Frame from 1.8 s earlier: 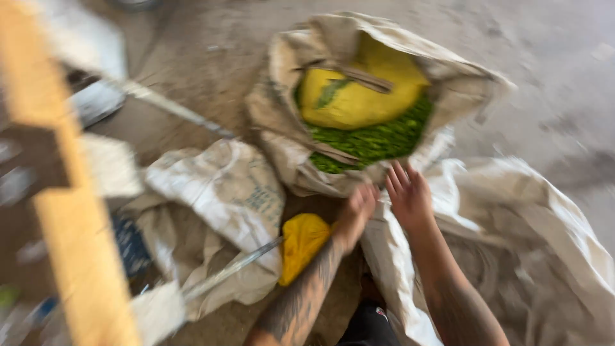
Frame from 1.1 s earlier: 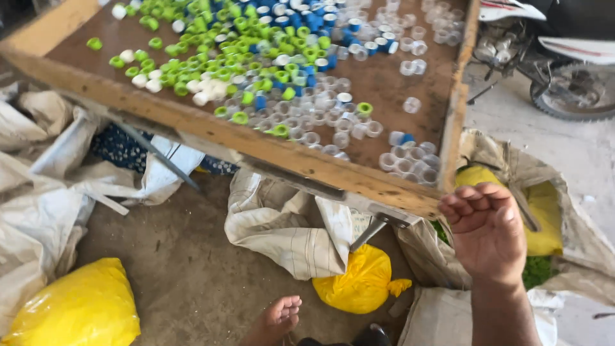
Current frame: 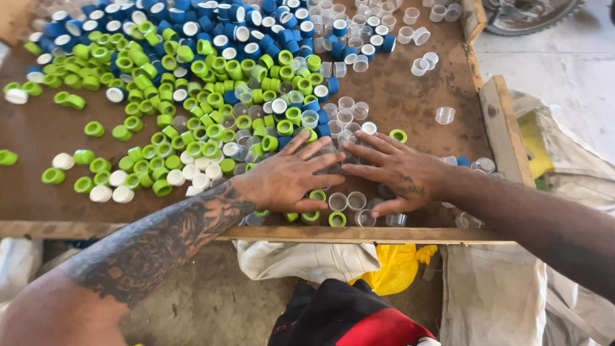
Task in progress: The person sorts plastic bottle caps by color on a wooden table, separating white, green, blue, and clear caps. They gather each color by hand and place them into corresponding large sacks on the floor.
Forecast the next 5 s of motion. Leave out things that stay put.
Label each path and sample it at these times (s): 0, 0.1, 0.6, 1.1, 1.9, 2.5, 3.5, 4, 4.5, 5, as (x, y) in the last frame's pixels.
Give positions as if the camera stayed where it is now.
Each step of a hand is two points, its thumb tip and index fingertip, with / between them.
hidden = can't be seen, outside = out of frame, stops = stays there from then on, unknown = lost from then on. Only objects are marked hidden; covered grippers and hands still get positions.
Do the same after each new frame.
handful of clear bottle caps: (344, 163) (342, 157) (329, 159) (362, 155) (358, 145) (426, 141) (422, 165) (402, 179) (400, 168) outside
left hand: (327, 208)/(344, 179) (323, 193)/(333, 168) (316, 148)/(332, 140) (345, 176)/(361, 148) (346, 155)/(360, 136) (357, 159)/(368, 146) (345, 162)/(358, 154) (348, 158)/(357, 154) (385, 144)/(390, 132) outside/(586, 340)
right hand: (372, 219)/(343, 167) (363, 215)/(336, 167) (337, 188)/(317, 162) (376, 190)/(366, 168) (370, 158)/(372, 152) (421, 122)/(418, 106) (449, 137)/(433, 127) (428, 151)/(416, 142) (439, 153)/(423, 145) outside

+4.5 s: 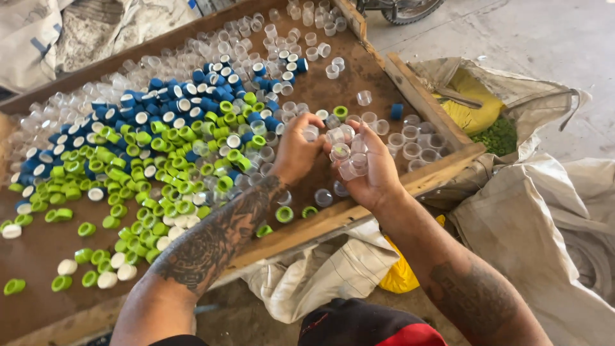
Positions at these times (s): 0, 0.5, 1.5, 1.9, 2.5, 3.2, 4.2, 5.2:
handful of clear bottle caps: (346, 151) (534, 241) outside outside hidden hidden hidden hidden
handful of clear bottle caps: hidden hidden hidden hidden hidden (407, 145) (424, 147) (342, 152)
left hand: (324, 137)/(322, 126) (544, 221)/(519, 210) outside outside (491, 312)/(481, 281) (317, 180)/(327, 135) (399, 171)/(441, 147) (322, 166)/(330, 152)
right hand: (359, 124)/(347, 123) (610, 236)/(572, 215) outside outside (592, 252)/(565, 241) (418, 134)/(408, 119) (452, 99)/(433, 95) (362, 171)/(348, 160)

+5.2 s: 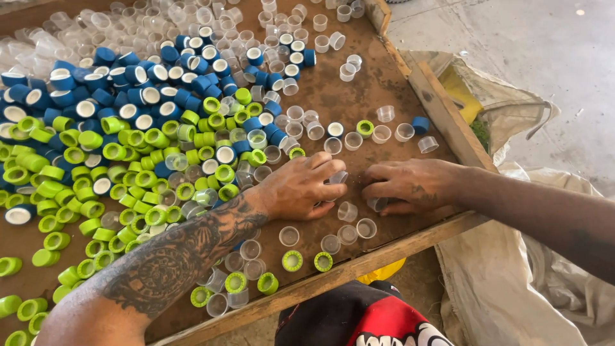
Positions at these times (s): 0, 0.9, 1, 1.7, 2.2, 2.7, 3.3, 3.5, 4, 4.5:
handful of clear bottle caps: (357, 190) (345, 178) (343, 177) (312, 160) (320, 163) (360, 195) (354, 202) (353, 197) (445, 215) outside
left hand: (332, 204)/(344, 190) (335, 222)/(339, 200) (334, 221)/(334, 198) (335, 220)/(336, 198) (330, 214)/(329, 203) (346, 232)/(342, 211) (350, 232)/(347, 217) (346, 226)/(343, 212) (405, 218)/(382, 206) outside
right hand: (380, 216)/(363, 198) (347, 169)/(351, 157) (349, 170)/(353, 161) (293, 143)/(288, 127) (304, 138)/(305, 131) (365, 206)/(373, 203) (362, 212)/(359, 205) (363, 204)/(370, 193) (523, 239)/(503, 219) outside

